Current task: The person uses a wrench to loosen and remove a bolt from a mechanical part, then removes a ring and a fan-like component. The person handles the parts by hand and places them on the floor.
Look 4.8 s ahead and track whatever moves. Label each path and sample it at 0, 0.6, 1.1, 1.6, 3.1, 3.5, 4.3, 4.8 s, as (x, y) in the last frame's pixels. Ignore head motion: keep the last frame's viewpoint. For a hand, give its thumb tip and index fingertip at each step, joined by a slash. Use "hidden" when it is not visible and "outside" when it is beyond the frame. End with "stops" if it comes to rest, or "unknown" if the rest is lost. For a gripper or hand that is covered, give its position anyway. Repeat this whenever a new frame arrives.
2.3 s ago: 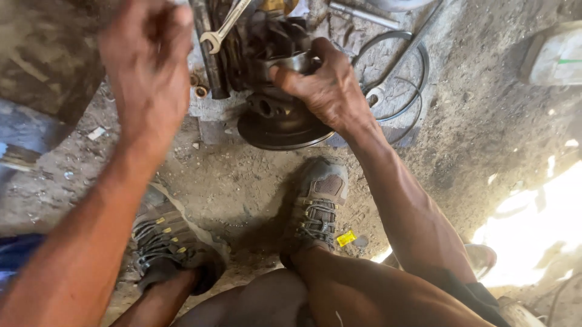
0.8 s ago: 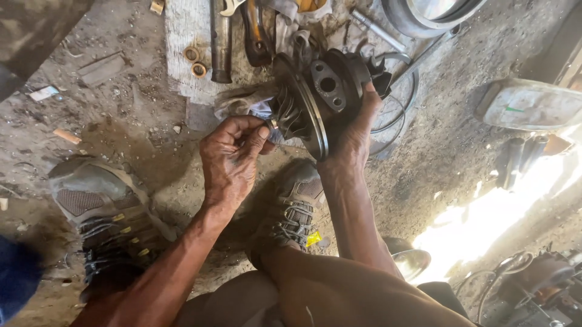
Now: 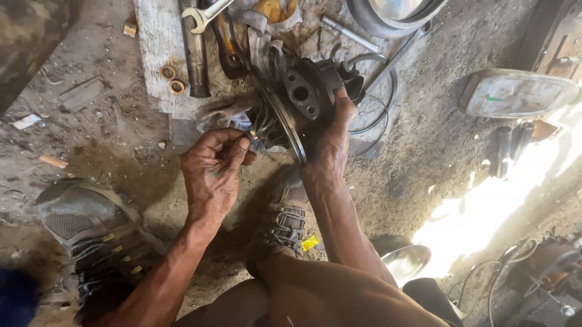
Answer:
turbocharger core with bladed wheels: (305, 100) (303, 104) (291, 96) (302, 103) stops
left hand: (247, 139)/(245, 137) (246, 140)/(245, 139) (332, 105)/(305, 57) (326, 154)/(298, 66) (330, 144)/(313, 87) stops
right hand: (341, 81)/(319, 77) (342, 79)/(318, 78) (312, 104)/(281, 83) (345, 131)/(311, 121) (363, 93)/(363, 83) stops

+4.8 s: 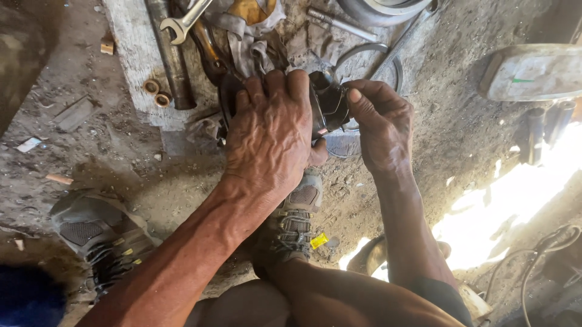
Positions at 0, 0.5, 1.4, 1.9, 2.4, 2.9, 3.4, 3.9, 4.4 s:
turbocharger core with bladed wheels: (289, 104) (284, 107) (283, 115) (281, 110) (281, 110) (299, 110) (288, 116) (287, 117) (293, 109)
left hand: (323, 152)/(296, 92) (322, 155)/(296, 89) (317, 149)/(290, 94) (319, 153)/(288, 92) (317, 152)/(294, 87) (323, 153)/(298, 77) (318, 153)/(295, 85) (311, 150)/(292, 99) (312, 156)/(291, 85)
right hand: (351, 94)/(351, 87) (351, 95)/(349, 88) (345, 98)/(345, 92) (344, 100)/(346, 95) (347, 104)/(343, 91) (354, 98)/(356, 117) (349, 114)/(352, 107) (348, 114)/(349, 105) (331, 152)/(325, 125)

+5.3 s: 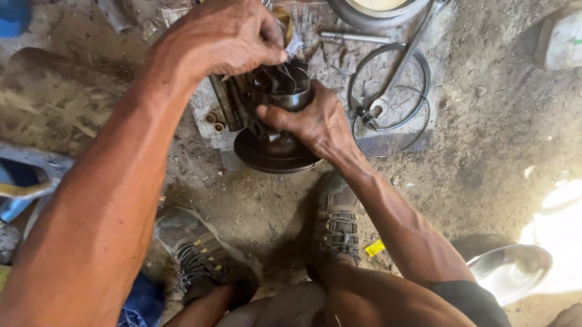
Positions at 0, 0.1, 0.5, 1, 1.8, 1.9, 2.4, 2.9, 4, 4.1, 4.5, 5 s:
turbocharger core with bladed wheels: (279, 118) (279, 116) (278, 110) (280, 111) (274, 119) (275, 119) (271, 129) (272, 130) (284, 130) (293, 128) (317, 114) (300, 113)
left hand: (285, 55)/(277, 51) (285, 56)/(276, 49) (285, 49)/(280, 49) (289, 46)/(279, 46) (276, 54)/(265, 52) (271, 59)/(259, 55) (239, 100)/(239, 88) (238, 100)/(239, 87) (240, 91)/(241, 73) (225, 82)/(221, 67) (255, 146)/(253, 139) (266, 145)/(261, 137)
right hand: (260, 111)/(291, 85) (261, 109)/(288, 86) (264, 105)/(285, 87) (266, 103)/(286, 87) (253, 115)/(282, 80) (254, 121)/(279, 84) (254, 153)/(275, 101) (255, 153)/(277, 107) (268, 149)/(284, 92) (283, 139)/(302, 90) (351, 81)/(325, 92) (318, 92)/(305, 78)

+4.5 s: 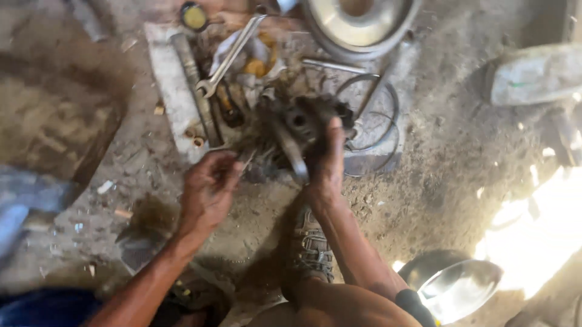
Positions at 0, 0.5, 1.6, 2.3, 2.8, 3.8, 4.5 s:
turbocharger core with bladed wheels: (300, 134) (284, 133) (277, 136) (272, 137) (269, 139) (268, 122) (267, 113)
left hand: (237, 162)/(235, 155) (248, 162)/(243, 154) (244, 162)/(244, 159) (248, 160)/(247, 157) (246, 161)/(246, 158) (257, 181)/(258, 178) (246, 149)/(226, 131)
right hand: (335, 106)/(308, 114) (306, 116)/(291, 100) (281, 126)/(289, 101) (262, 130)/(271, 105) (258, 133)/(266, 108) (273, 85)/(279, 97) (297, 86)/(312, 83)

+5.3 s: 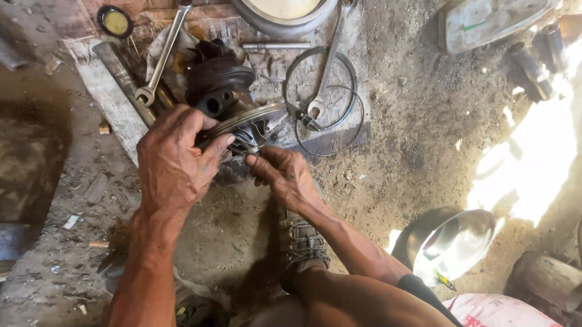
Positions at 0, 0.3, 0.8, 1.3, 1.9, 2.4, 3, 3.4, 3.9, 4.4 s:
turbocharger core with bladed wheels: (227, 98) (237, 86) (232, 72) (238, 79) (238, 79) (255, 78) (259, 103) (266, 123) (261, 125) (259, 125)
small shiny combination wrench: (166, 53) (166, 53) (166, 53) (175, 38) (296, 84) (319, 132) (321, 131) (333, 128) (326, 106) (326, 106)
left hand: (234, 135)/(213, 130) (259, 116)/(244, 115) (261, 87)/(246, 81) (154, 66)/(148, 54) (253, 142)/(261, 125) (186, 66)/(175, 57) (227, 93)/(196, 90) (226, 139)/(204, 143) (224, 147)/(213, 152) (223, 144)/(214, 151)
right hand: (247, 156)/(252, 170) (276, 130)/(278, 142) (286, 102)/(291, 101) (312, 98)/(317, 93) (319, 104)/(317, 84) (297, 116)/(297, 104) (309, 103)/(311, 84) (316, 102)/(317, 93) (306, 99)/(300, 86) (309, 103)/(296, 93)

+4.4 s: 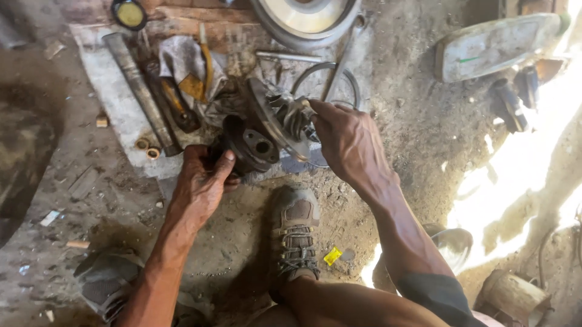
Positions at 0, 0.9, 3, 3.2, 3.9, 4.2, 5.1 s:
small shiny combination wrench: (332, 123) (350, 137) (294, 129) (297, 132) (329, 123) (339, 127) (320, 128)
large dull combination wrench: (339, 68) (339, 68) (128, 171) (134, 161) (134, 160) (138, 161) (134, 151)
left hand: (230, 151)/(217, 156) (276, 72)/(257, 91) (176, 168)/(172, 180) (174, 163)/(165, 174) (174, 166)/(181, 159) (174, 166)/(182, 161) (160, 169)/(166, 156)
right hand: (320, 119)/(308, 108) (275, 148)/(315, 103) (269, 148)/(304, 105) (268, 161)/(302, 115) (326, 131)/(318, 103) (330, 137)/(323, 108) (321, 132)/(330, 138)

